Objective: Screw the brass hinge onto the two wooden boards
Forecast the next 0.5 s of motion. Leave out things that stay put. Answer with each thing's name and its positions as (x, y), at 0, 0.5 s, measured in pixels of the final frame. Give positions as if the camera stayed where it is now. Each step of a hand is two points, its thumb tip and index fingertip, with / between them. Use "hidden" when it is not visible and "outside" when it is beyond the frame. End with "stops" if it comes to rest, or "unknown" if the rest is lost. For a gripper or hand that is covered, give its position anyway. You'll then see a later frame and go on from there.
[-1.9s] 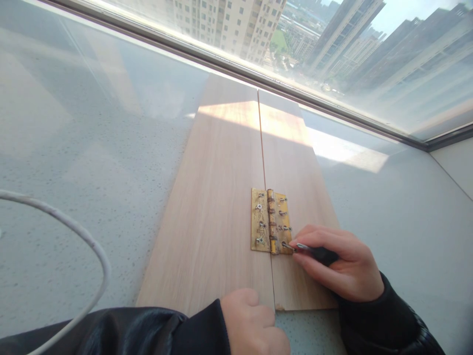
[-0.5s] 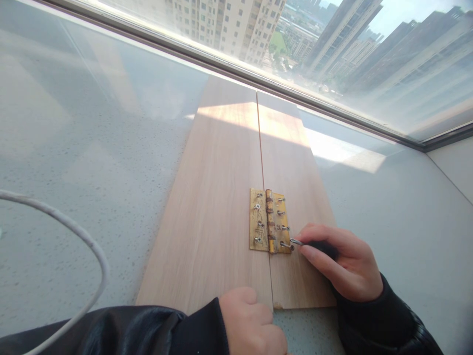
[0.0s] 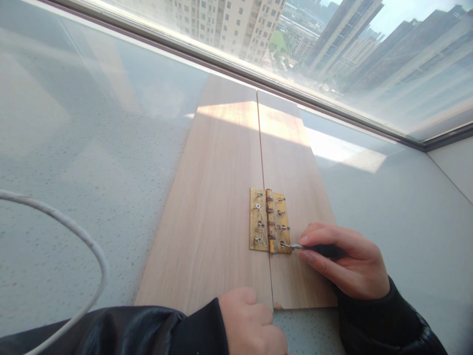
black-handled screwdriver: (319, 249) (339, 239)
left hand: (289, 343)/outside (279, 329)/outside
right hand: (301, 248)/(303, 248) (337, 241)/(345, 237)

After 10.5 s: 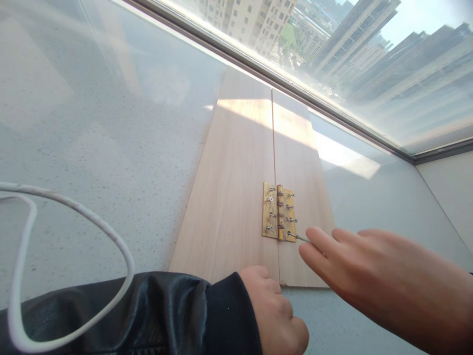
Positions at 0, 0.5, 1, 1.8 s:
right hand: (341, 261)/(327, 275) (341, 249)/(338, 270) (331, 251)/(337, 267) (338, 253)/(333, 270)

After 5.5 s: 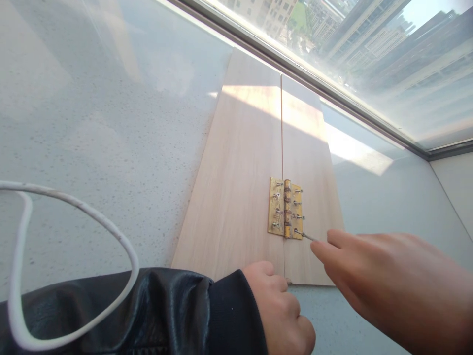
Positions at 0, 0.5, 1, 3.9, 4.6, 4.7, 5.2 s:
black-handled screwdriver: (316, 243) (328, 247) hidden (323, 239) (345, 245) (345, 252) (342, 252)
right hand: (345, 255)/(342, 277) (362, 272)/(325, 265) unknown

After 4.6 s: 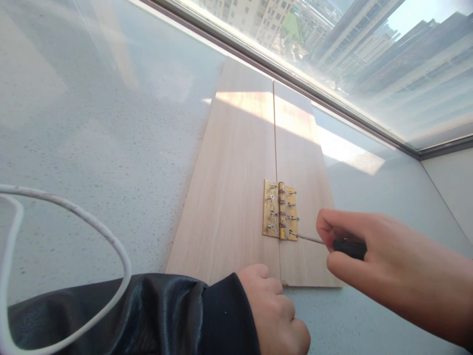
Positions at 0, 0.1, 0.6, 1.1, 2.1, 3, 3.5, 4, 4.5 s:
black-handled screwdriver: (337, 245) (338, 251) (334, 252) (319, 242) (331, 239) (353, 246) (354, 247) (356, 248) (372, 278)
left hand: (297, 329)/(276, 333) (296, 331)/(276, 333) (297, 329)/(275, 331) (295, 327)/(276, 334) (293, 325)/(275, 334) (302, 318)/(280, 325) (395, 263)/(373, 255) (378, 261)/(375, 254) (358, 282)/(388, 292)
right hand: (330, 252)/(341, 259) (339, 257)/(344, 267) (318, 254)/(352, 272) (344, 254)/(345, 274) (322, 239)/(337, 253) (311, 224)/(307, 201) unknown

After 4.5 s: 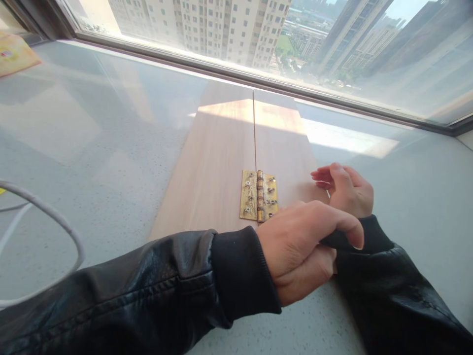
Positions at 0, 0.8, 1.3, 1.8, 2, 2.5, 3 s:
black-handled screwdriver: (331, 238) (306, 205) (304, 202) (302, 200) (303, 202) (306, 206) (319, 200)
left hand: (317, 242)/(349, 249) (371, 216)/(308, 233) (361, 190)/(359, 210) (341, 187)/(346, 194) (344, 187)/(350, 199) (357, 193)/(344, 220) (384, 142)/(350, 185)
right hand: (328, 163)/(319, 173) (326, 164)/(318, 173) (322, 166)/(319, 173) (320, 170)/(317, 174) (320, 170)/(317, 174) (319, 171)/(317, 175) (340, 187)/(329, 182)

